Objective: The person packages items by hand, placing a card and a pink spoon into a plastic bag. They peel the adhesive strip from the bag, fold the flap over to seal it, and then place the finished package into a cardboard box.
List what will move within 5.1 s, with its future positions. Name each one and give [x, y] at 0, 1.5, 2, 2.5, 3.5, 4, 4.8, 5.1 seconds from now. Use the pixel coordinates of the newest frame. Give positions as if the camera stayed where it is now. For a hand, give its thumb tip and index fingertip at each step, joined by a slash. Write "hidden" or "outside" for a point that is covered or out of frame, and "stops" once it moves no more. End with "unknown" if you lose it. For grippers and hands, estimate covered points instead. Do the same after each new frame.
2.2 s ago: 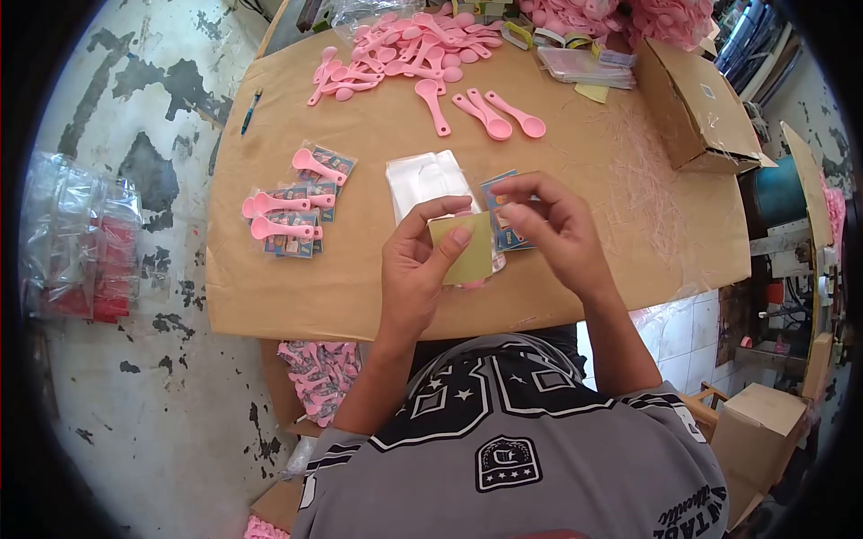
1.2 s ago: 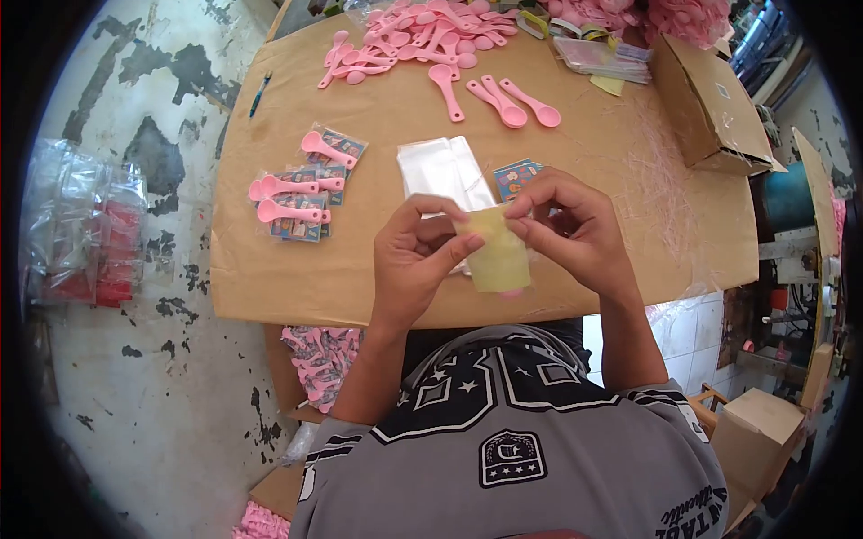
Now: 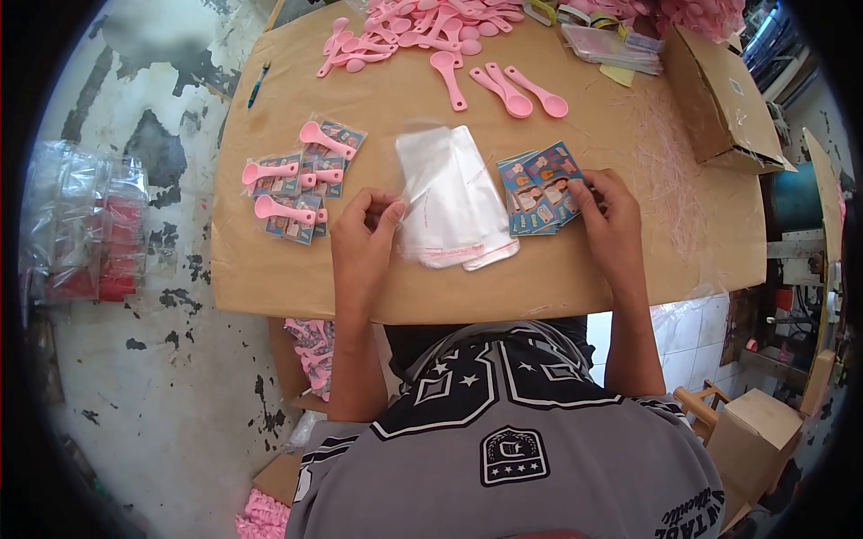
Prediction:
clear plastic bag: [429, 189] [389, 176] [446, 204] [443, 229] [388, 211] [414, 233] [385, 216] [376, 225]
blue picture card with yellow back: [550, 177] [477, 226] [451, 209] [424, 228] [373, 213] [392, 227] [368, 213] [358, 226]
left hand: [403, 205]/[397, 208] [424, 194]/[424, 164] [455, 201]/[462, 175] [421, 198]/[401, 144] [354, 182]/[377, 155] [381, 192]/[407, 165] [335, 184]/[363, 159] [325, 196]/[350, 174]
right hand: [576, 180]/[577, 181] [501, 234]/[496, 228] [502, 222]/[506, 209] [469, 230]/[478, 234] [489, 224]/[487, 204] [470, 197]/[471, 191] [456, 260]/[442, 244] [448, 103]/[458, 97]

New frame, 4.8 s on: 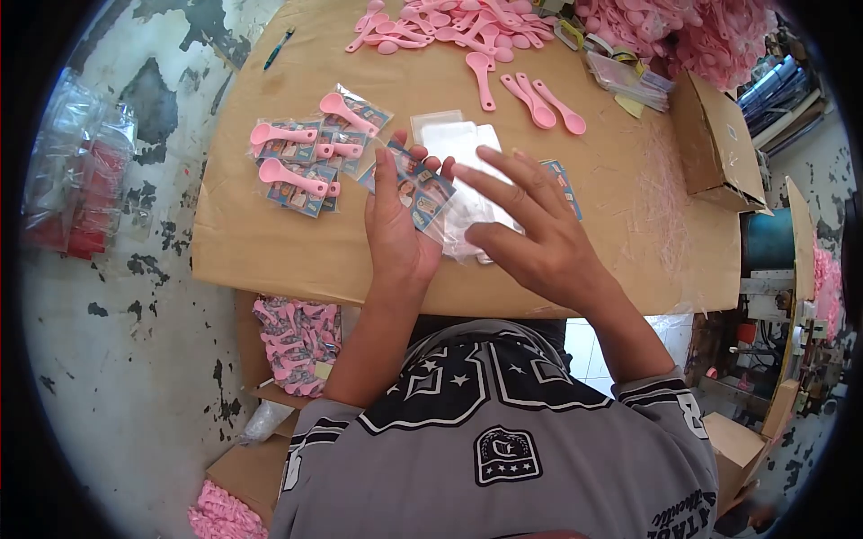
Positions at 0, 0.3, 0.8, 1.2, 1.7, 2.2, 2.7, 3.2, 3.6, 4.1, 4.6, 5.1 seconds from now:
clear plastic bag: [418, 195] [402, 204] [378, 198] [375, 181] [432, 186] [473, 197] [446, 188] [534, 213] [511, 222] [515, 246] [519, 248] [504, 231]
blue picture card with yellow back: [413, 186] [395, 199] [370, 192] [369, 177] [423, 177] [471, 192] [444, 185] [515, 208] [511, 227] [514, 251] [518, 250] [504, 234]
pink plastic spoon: [481, 80] [481, 80] [475, 86] [528, 161] [461, 207] [462, 175] [432, 169] [512, 207] [509, 266] [506, 266] stops
left hand: [374, 153]/[403, 135] [356, 164]/[383, 148] [321, 162]/[347, 139] [319, 151]/[344, 128] [376, 146]/[408, 120] [449, 151]/[481, 134] [426, 143]/[457, 126] [452, 152]/[488, 146] [518, 200]/[514, 168] [519, 226]/[514, 167] [528, 225]/[520, 180] [500, 207]/[501, 181]
right hand: [490, 247]/[483, 228] [507, 97]/[514, 95] [493, 97]/[503, 90] [546, 192]/[541, 192] [517, 246]/[503, 223] [498, 231]/[517, 207] [544, 240]/[546, 218] [542, 221]/[540, 190] [544, 196]/[564, 155] [539, 185]/[542, 159] [625, 160]/[632, 154] [530, 211]/[522, 194]

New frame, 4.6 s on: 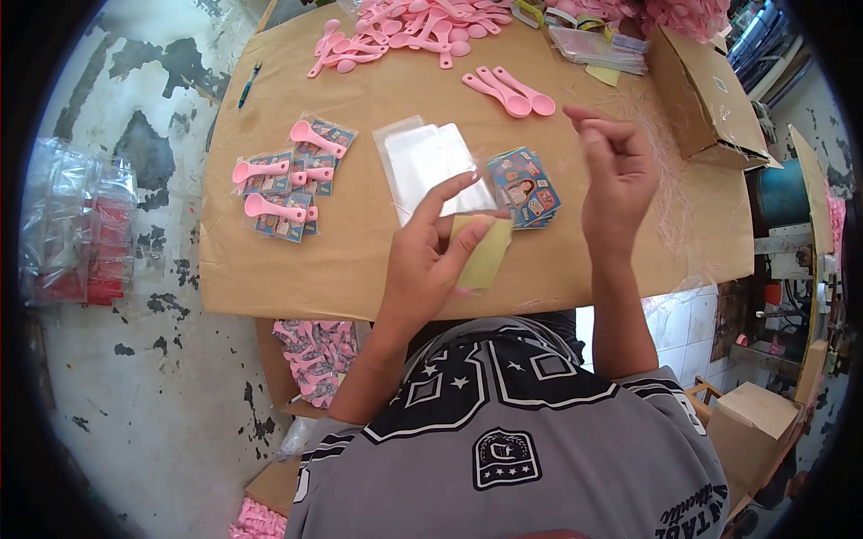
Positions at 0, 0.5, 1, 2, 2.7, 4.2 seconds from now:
pile of packaged pink spoons: [293, 178] [293, 178] [293, 178] [293, 175] [299, 119] [296, 121]
clear plastic bag: [480, 248] [461, 234] [477, 233] [248, 155] hidden hidden
blue picture card with yellow back: [480, 251] [461, 236] [477, 235] [258, 152] hidden hidden
pink plastic spoon: [466, 268] [462, 269] [480, 268] [246, 158] hidden hidden
blue picture card with yellow back: [523, 185] [523, 185] [523, 185] [523, 185] [524, 180] [551, 176]
left hand: [484, 223]/[474, 177] [449, 211]/[450, 183] [445, 218]/[449, 204] [293, 188]/[280, 160] [303, 129]/[298, 96] [335, 164]/[347, 170]
right hand: [583, 135]/[588, 127] [484, 209]/[477, 192] [511, 199]/[498, 199] [572, 171]/[574, 158] [535, 194]/[548, 192] [567, 197]/[565, 193]

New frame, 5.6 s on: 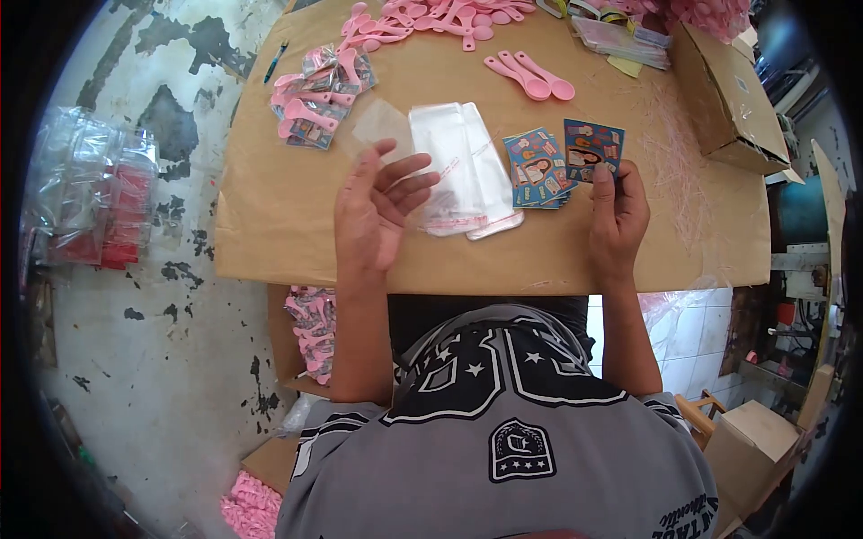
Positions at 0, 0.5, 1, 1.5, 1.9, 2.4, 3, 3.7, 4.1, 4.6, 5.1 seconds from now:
clear plastic bag: [398, 172] [414, 182] [426, 214] [480, 211] [471, 193] [488, 237] [389, 192] [359, 194] [340, 203] [414, 216] [437, 215]
blue picture card with yellow back: [592, 151] [516, 208] [527, 251] [498, 212] [471, 193] [469, 221] [387, 185] [356, 189] [344, 196] [411, 203] [430, 203]
pink plastic spoon: [546, 77] [546, 77] [546, 77] [546, 77] [546, 77] [546, 77] [546, 77] [574, 93] [510, 178] [421, 212] [422, 199]
left hand: [367, 154]/[393, 146] [414, 170]/[418, 153] [446, 213]/[441, 185] [478, 194]/[476, 167] [497, 209]/[492, 176] [444, 196]/[429, 135] [347, 161]/[374, 140] [312, 179]/[334, 156] [289, 200]/[313, 169] [352, 189]/[390, 158] [401, 172]/[436, 147]
right hand: [599, 170]/[593, 169] [533, 222]/[531, 212] [549, 266]/[542, 260] [535, 237]/[529, 217] [522, 216]/[522, 201] [502, 231]/[508, 228] [522, 186]/[519, 175] [533, 57]/[531, 51] [563, 182]/[560, 172] [478, 242]/[488, 223] [521, 277]/[515, 257]

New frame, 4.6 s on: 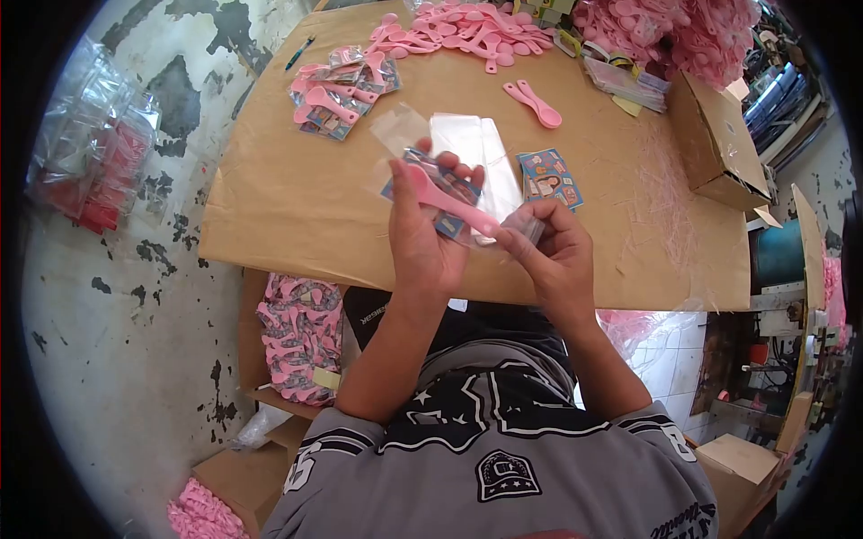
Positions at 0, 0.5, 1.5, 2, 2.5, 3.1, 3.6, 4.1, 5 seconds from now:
clear plastic bag: [442, 201] [448, 214] [482, 257] [492, 251] [475, 247] [492, 250] [494, 265] [486, 265] [307, 143]
blue picture card with yellow back: [434, 194] [441, 204] [482, 262] [494, 269] [475, 251] [491, 252] [494, 266] [485, 268] [308, 148]
pink plastic spoon: [448, 199] [443, 192] hidden hidden [475, 215] [492, 213] [494, 227] [481, 228] [305, 138]
left hand: [386, 162]/[424, 144] [433, 159]/[464, 145] [487, 218]/[480, 175] [506, 240]/[488, 177] [480, 215]/[476, 189] [476, 220]/[477, 196] [477, 236]/[475, 230] [470, 244]/[456, 194] [423, 168]/[399, 177]
right hand: [501, 234]/[510, 218] [542, 269]/[543, 245] [528, 207]/[542, 167] [511, 192]/[511, 172] [631, 171]/[637, 165] [526, 213]/[518, 201] [545, 228]/[536, 230] [515, 230]/[519, 195] [562, 194]/[581, 191]

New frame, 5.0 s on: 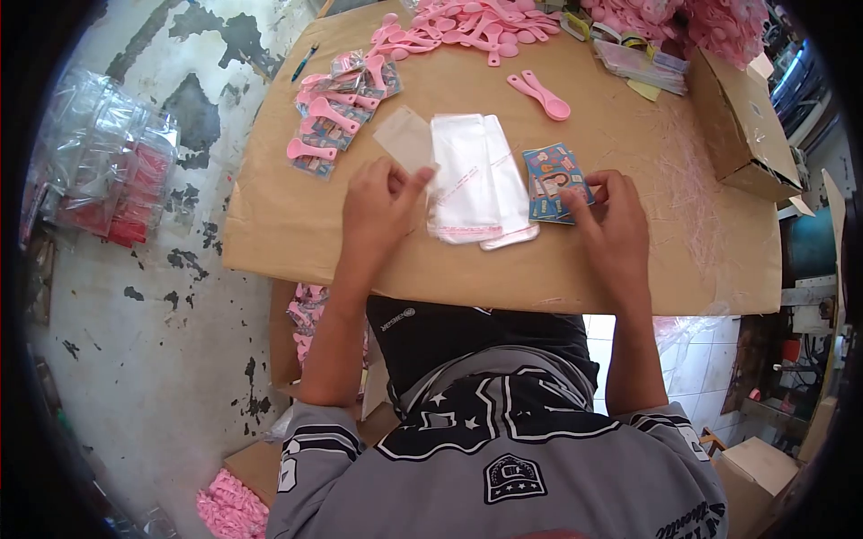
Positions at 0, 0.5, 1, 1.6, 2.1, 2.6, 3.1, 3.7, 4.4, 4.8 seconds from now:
clear plastic bag: [407, 143] [392, 151] [416, 181] [373, 198] [402, 201] [433, 206] [457, 194] [463, 214] [460, 217] [425, 209]
blue picture card with yellow back: [558, 178] [596, 173] [527, 195] [449, 222] [459, 226] [445, 235] [448, 210] [443, 227] [418, 223] [402, 224]
left hand: [422, 174]/[400, 184] [404, 186]/[392, 182] [418, 215]/[385, 170] [375, 198]/[349, 164] [410, 206]/[377, 169] [430, 214]/[390, 169] [474, 224]/[421, 166] [419, 221]/[429, 185] [425, 201]/[441, 146] [399, 188]/[420, 155]
right hand: [567, 195]/[590, 190] [601, 180]/[601, 182] [543, 205]/[547, 194] [473, 228]/[483, 223] [485, 225]/[483, 220] [493, 227]/[494, 217] [501, 207]/[503, 198] [483, 218]/[488, 223] [465, 229]/[492, 224] [472, 259]/[483, 233]

